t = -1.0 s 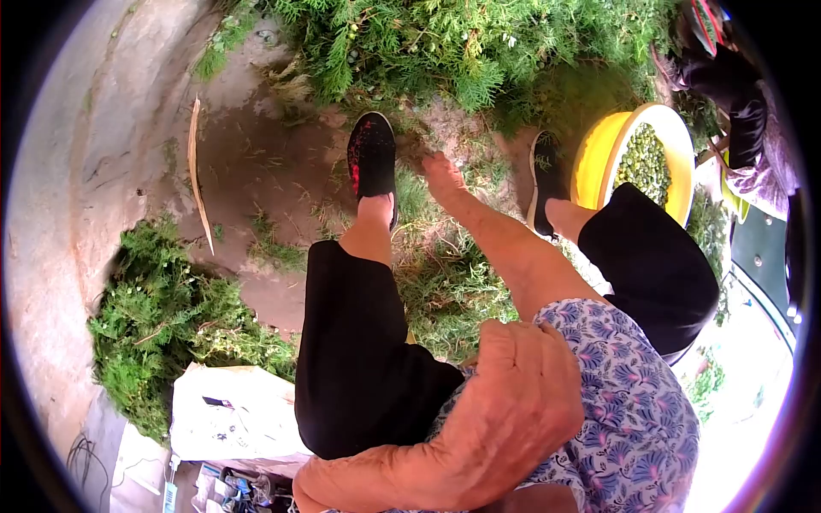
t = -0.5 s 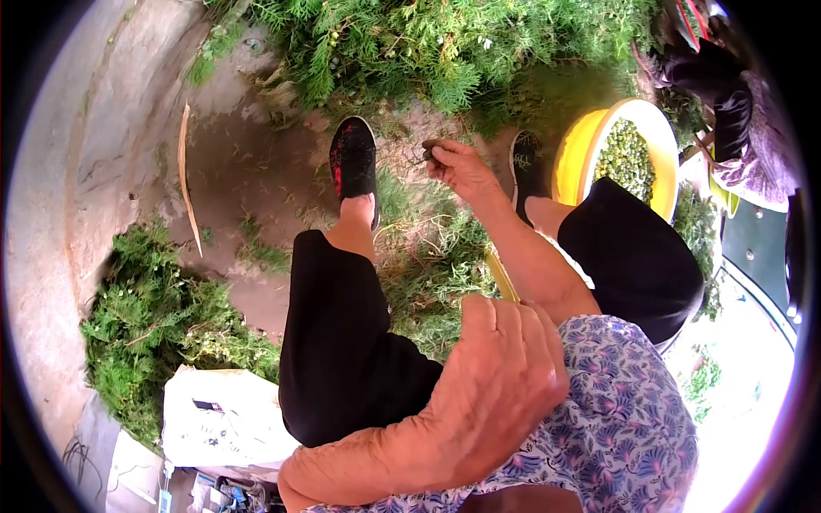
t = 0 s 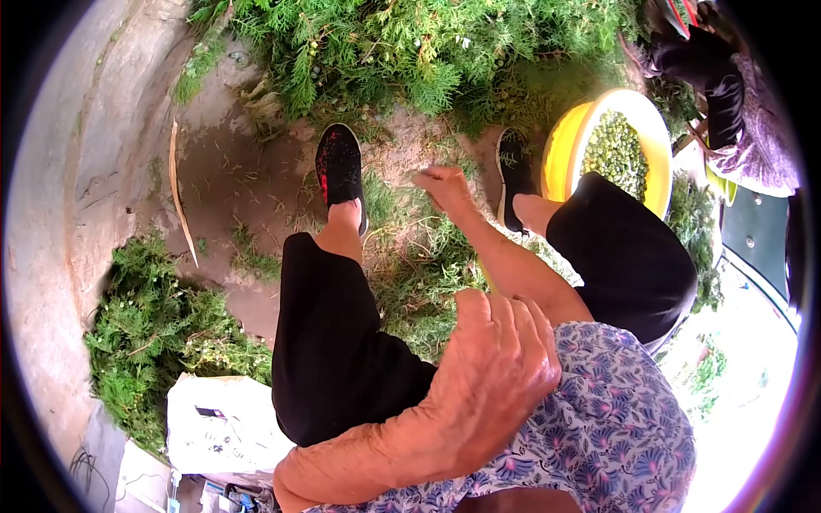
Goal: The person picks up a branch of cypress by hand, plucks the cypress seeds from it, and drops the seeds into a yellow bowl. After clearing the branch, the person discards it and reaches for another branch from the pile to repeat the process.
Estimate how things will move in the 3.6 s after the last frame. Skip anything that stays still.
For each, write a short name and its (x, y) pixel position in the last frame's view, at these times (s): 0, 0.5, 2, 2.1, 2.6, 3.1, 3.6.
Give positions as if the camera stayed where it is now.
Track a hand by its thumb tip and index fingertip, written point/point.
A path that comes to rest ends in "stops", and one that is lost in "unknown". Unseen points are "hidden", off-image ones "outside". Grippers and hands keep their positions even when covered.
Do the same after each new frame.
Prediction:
small bunch of green cypress seeds: (406, 142) (403, 131) hidden hidden (433, 132) (467, 112) (582, 375)
left hand: (511, 341)/(499, 341) (496, 339)/(484, 305) (480, 332)/(485, 308) (473, 323)/(476, 294) (480, 316)/(481, 287) (405, 171)/(386, 94) (557, 383)/(571, 353)
right hand: (417, 180)/(416, 181) (400, 141)/(397, 134) (410, 137)/(412, 130) (411, 121)/(416, 113) (427, 135)/(431, 124) (500, 111)/(475, 100) (591, 396)/(597, 358)

